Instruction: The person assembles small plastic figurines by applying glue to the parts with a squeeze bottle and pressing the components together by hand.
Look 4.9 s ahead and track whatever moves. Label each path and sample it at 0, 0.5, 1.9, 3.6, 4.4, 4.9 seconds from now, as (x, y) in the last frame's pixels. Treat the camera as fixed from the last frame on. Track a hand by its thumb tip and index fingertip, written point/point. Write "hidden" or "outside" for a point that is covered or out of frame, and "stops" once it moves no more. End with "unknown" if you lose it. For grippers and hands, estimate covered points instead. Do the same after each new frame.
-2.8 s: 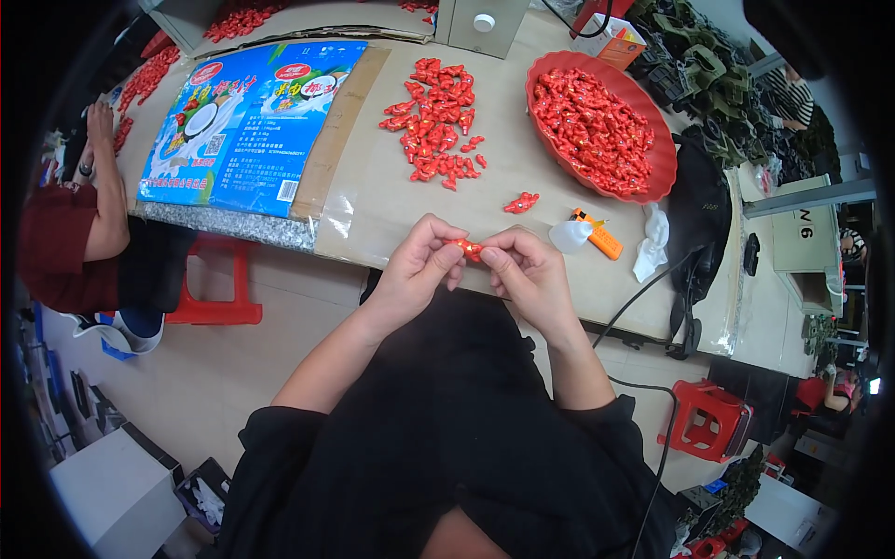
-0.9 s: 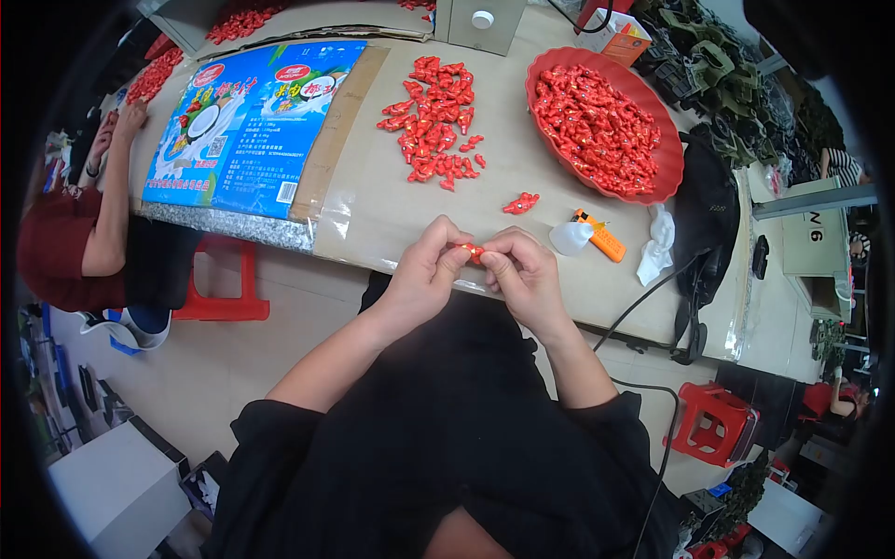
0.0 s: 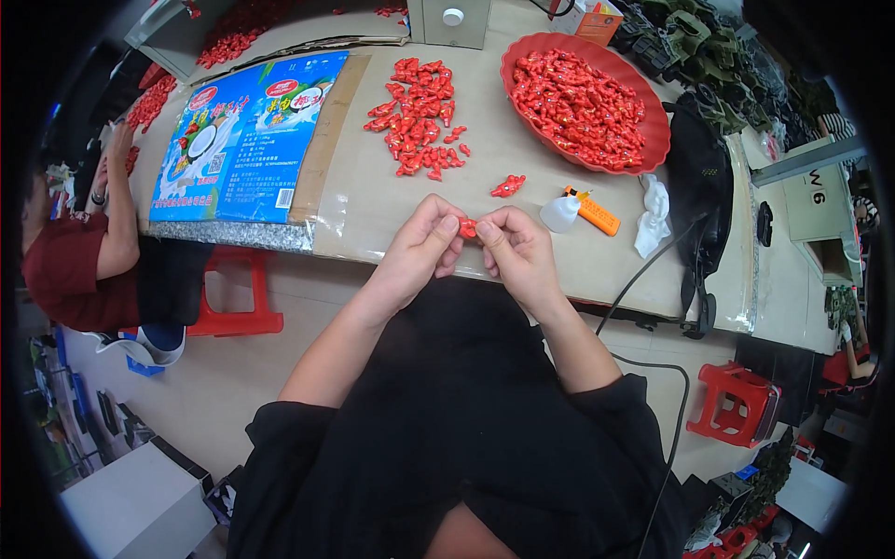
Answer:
white squeeze glue bottle with yellow nozzle: (561, 212) (561, 212) (561, 212) (561, 212) (520, 231) (553, 197)
red plastic figurine body with gold marks: (466, 229) (458, 227) (456, 231) (527, 183) stops
red plastic figurine body with gold marks: hidden hidden hidden hidden (474, 231) (463, 203)
left hand: (455, 218)/(461, 225) (461, 236)/(461, 227) (451, 238)/(460, 222) (500, 180)/(494, 167) (476, 245)/(485, 217) (468, 224)/(471, 191)
right hand: (483, 226)/(479, 232) (478, 232)/(476, 236) (481, 248)/(479, 239) (579, 248)/(601, 233) (528, 234)/(525, 200) (553, 206)/(561, 178)

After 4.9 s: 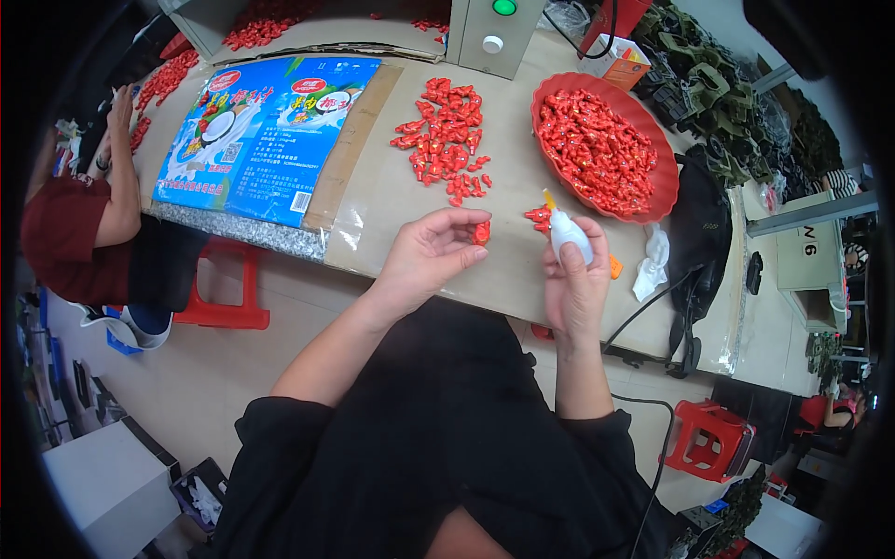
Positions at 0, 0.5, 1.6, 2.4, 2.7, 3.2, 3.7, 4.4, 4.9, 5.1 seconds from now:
white squeeze glue bottle with yellow nozzle: (568, 238) (566, 237) (541, 257) (542, 257) (541, 257) (542, 257) (543, 257) (543, 258) (560, 238) (559, 244)
right hand: (567, 247)/(576, 219) (572, 240)/(573, 223) (525, 263)/(546, 245) (525, 262)/(546, 246) (524, 262)/(545, 246) (526, 262)/(549, 246) (529, 259)/(551, 246) (527, 261)/(550, 247) (579, 235)/(564, 224) (575, 243)/(562, 231)

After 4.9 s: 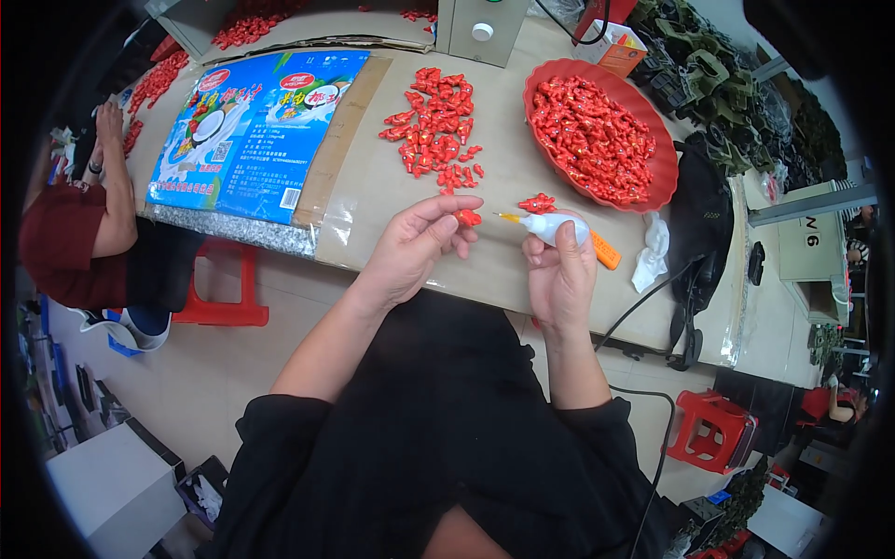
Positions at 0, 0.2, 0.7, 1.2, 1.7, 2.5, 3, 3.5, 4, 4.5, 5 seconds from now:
white squeeze glue bottle with yellow nozzle: (555, 229) (554, 235) (536, 246) (535, 248) (533, 251) (534, 253) (534, 254) (533, 254) (580, 240) (573, 249) (572, 249)
red plastic figurine body with gold marks: (468, 218) (463, 223) (454, 226) (456, 227) (456, 228) (455, 227) (456, 228) (458, 230) (462, 230) (459, 236) (447, 240)
left hand: (461, 224)/(478, 209) (450, 214)/(466, 213) (453, 216)/(469, 225) (452, 216)/(468, 225) (453, 216)/(469, 225) (448, 215)/(467, 225) (449, 214)/(467, 222) (451, 216)/(467, 224) (451, 218)/(464, 220) (443, 236)/(452, 225) (430, 236)/(442, 226)
right hand: (574, 225)/(559, 215) (571, 234)/(557, 222) (527, 251)/(541, 233) (521, 254)/(540, 237) (517, 257)/(538, 239) unknown

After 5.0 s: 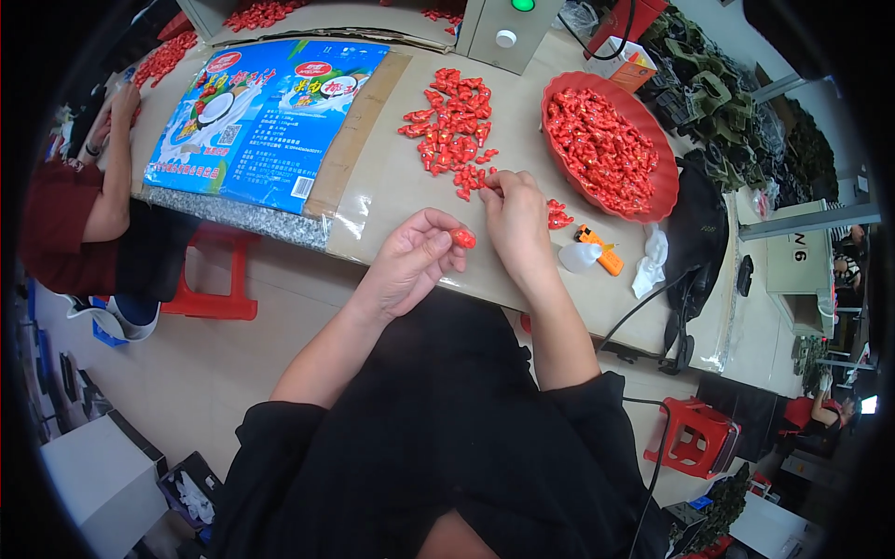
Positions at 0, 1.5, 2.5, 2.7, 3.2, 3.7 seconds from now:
red plastic figurine body with gold marks: (463, 239) (478, 256) (479, 260) (480, 258) (478, 252) (475, 249)
tiny red plastic figurine part: (487, 180) (490, 260) (490, 263) (490, 262) (488, 257) (485, 253)
left hand: (446, 234)/(457, 225) (470, 260)/(479, 249) (478, 268)/(484, 252) (478, 266)/(484, 252) (478, 263)/(484, 246) (476, 260)/(481, 241)
right hand: (495, 194)/(497, 182) (497, 272)/(498, 264) (497, 266)/(496, 261) (499, 263)/(496, 259) (496, 260)/(493, 257) (493, 256)/(490, 253)

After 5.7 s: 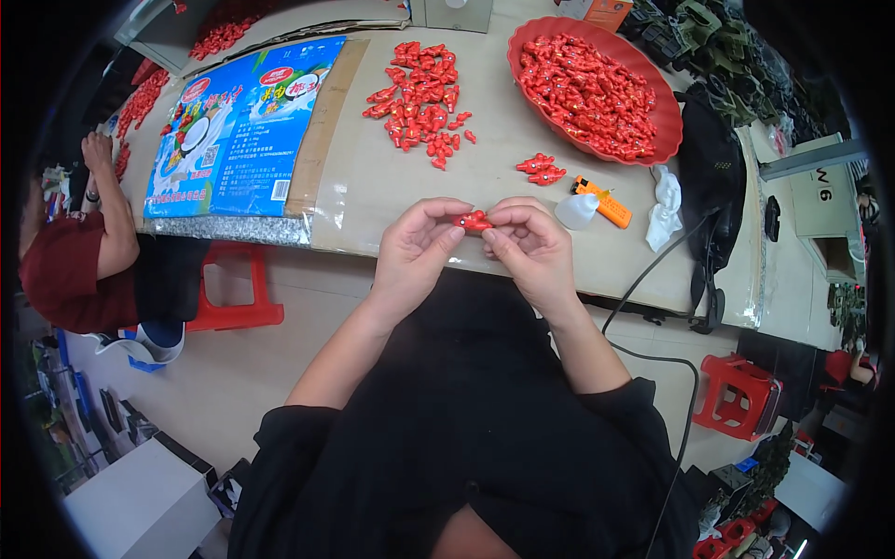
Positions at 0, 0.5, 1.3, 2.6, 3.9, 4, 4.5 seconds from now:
white squeeze glue bottle with yellow nozzle: (576, 210) (576, 210) (576, 210) (576, 210) (526, 200) (531, 199) (554, 183)
red plastic figurine body with gold marks: (473, 222) (468, 221) (472, 197) (551, 181) hidden hidden hidden
tiny red plastic figurine part: (487, 225) (480, 222) (489, 192) hidden hidden hidden hidden
red plastic figurine body with gold marks: hidden hidden hidden (416, 135) (458, 203) (457, 203) (452, 193)
left hand: (460, 231)/(466, 210) (466, 233)/(473, 210) (480, 204)/(483, 189) (420, 149)/(408, 128) (468, 221)/(466, 194) (465, 219)/(461, 193) (468, 205)/(451, 187)
right hand: (492, 238)/(492, 221) (490, 225)/(487, 219) (510, 231)/(507, 216) (566, 218)/(596, 195) (539, 201)/(528, 167) (541, 200)/(536, 165) (564, 186)/(561, 166)

